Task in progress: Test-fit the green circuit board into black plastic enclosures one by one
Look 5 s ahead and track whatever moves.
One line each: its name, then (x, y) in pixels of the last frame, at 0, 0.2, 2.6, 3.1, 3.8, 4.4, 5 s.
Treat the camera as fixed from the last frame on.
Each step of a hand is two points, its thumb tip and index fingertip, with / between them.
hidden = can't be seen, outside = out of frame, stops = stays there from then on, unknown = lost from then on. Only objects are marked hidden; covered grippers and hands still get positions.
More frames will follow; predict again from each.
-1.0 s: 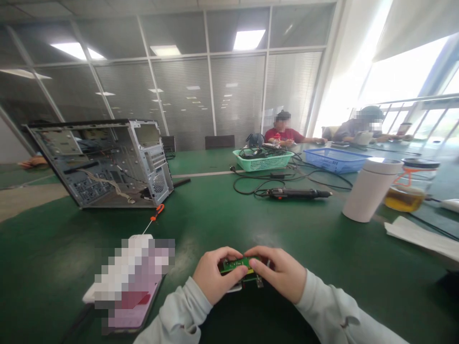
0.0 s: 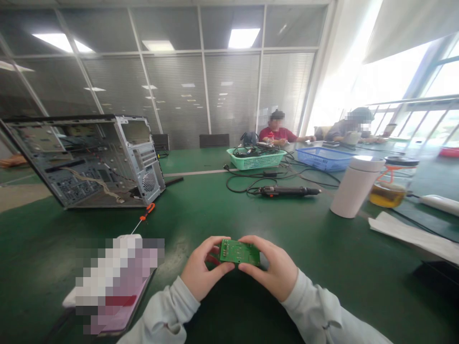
green circuit board with small display: (240, 252) (241, 250) hidden hidden (273, 240) (243, 245) hidden
black plastic enclosure: (439, 281) (439, 281) hidden hidden (304, 250) (273, 257) (282, 303)
left hand: (232, 263)/(231, 241) (230, 265)/(227, 230) (269, 305)/(309, 329) unknown

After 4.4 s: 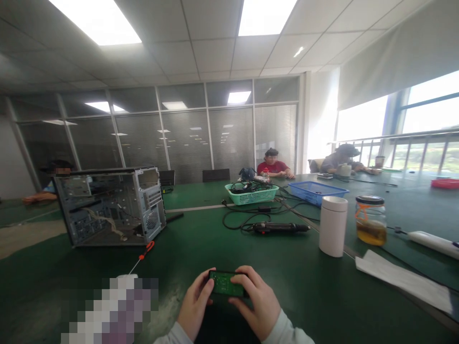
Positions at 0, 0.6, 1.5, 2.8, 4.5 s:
green circuit board with small display: (227, 284) hidden hidden (231, 285) (205, 286)
black plastic enclosure: (229, 287) (234, 314) (234, 308) (232, 296) outside
left hand: (213, 278)/(216, 271) (214, 284)/(224, 302) (213, 281)/(220, 304) (217, 287)/(218, 275) (200, 275)/(205, 279)
right hand: (236, 298)/(231, 284) (240, 285)/(237, 309) (239, 284)/(225, 319) (234, 302)/(237, 271) outside

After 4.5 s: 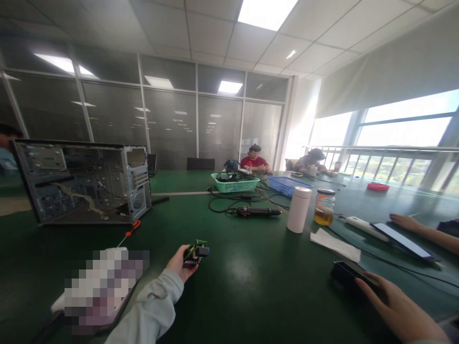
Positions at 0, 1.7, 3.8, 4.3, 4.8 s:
green circuit board with small display: (196, 253) (214, 263) (227, 255) (207, 259) (209, 256)
black plastic enclosure: (356, 282) (357, 286) (227, 256) (207, 260) (216, 265)
left hand: (191, 245)/(196, 248) (197, 243)/(207, 242) (193, 246)/(198, 244) (197, 242)/(204, 243) (204, 242)/(210, 259)
right hand: (359, 280)/(360, 276) (218, 247)/(208, 270) (235, 264)/(229, 246) (214, 269)/(210, 255) (220, 250)/(217, 270)

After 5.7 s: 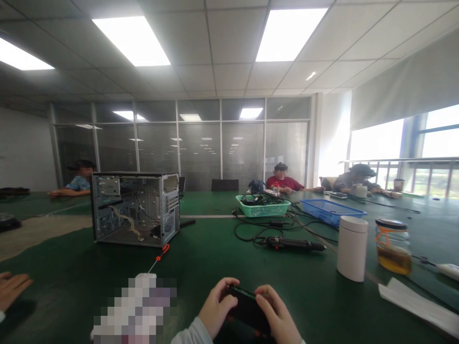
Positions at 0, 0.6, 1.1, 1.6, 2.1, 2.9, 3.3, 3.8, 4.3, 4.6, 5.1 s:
green circuit board with small display: (244, 292) (248, 306) (252, 307) (249, 301) (245, 310) (223, 283) (222, 281) (223, 281) (229, 283) (229, 280) (245, 300)
black plastic enclosure: (246, 309) (249, 310) (253, 312) (254, 317) (253, 341) (268, 291) (266, 289) (291, 299) outside outside outside
left hand: (235, 301)/(238, 285) (243, 312)/(239, 295) (243, 311)/(240, 296) (241, 297)/(239, 290) (243, 301)/(238, 315) (220, 281)/(234, 285) (220, 283)/(234, 284) (220, 282)/(234, 285) (225, 284)/(238, 286) (226, 281)/(237, 283) (245, 311)/(247, 291)
right hand: (254, 296)/(254, 296) (251, 318)/(251, 295) (250, 317)/(253, 301) (250, 316)/(255, 303) (247, 313)/(249, 305) (270, 284)/(254, 303) (271, 283)/(256, 302) (288, 313)/(291, 293) outside (344, 324)/(338, 300) (250, 317)/(244, 284)

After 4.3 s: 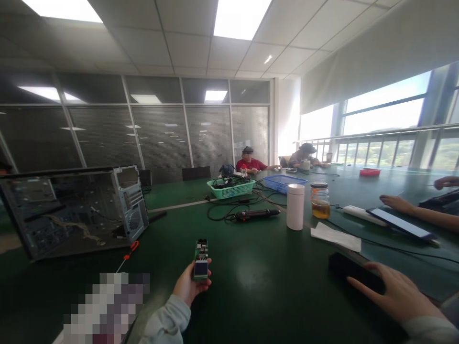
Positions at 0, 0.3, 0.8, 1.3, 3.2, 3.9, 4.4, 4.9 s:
green circuit board with small display: (202, 260) (201, 258) (215, 268) (241, 269) (306, 255) (213, 264) (216, 265) (219, 267)
black plastic enclosure: (356, 272) (359, 277) (359, 277) (359, 277) (306, 260) (213, 263) (223, 261) (220, 269)
left hand: (197, 262)/(210, 260) (198, 259)/(209, 258) (215, 277)/(217, 261) (209, 280)/(203, 250) (201, 274)/(204, 265) (195, 256)/(203, 257) (202, 262)/(213, 270) (210, 276)/(209, 275)
right hand: (355, 277)/(364, 269) (285, 261)/(283, 247) (220, 280)/(213, 257) (245, 277)/(244, 269) (307, 271)/(304, 247) (224, 269)/(220, 258) (231, 255)/(228, 271) (227, 267)/(225, 255)

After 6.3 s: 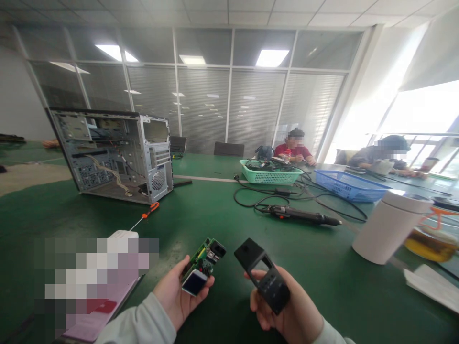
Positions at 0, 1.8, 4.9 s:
left hand: (195, 257)/(202, 264) (202, 256)/(211, 271) (219, 278)/(223, 279)
right hand: (264, 263)/(243, 277) (283, 289)/(276, 270) unknown

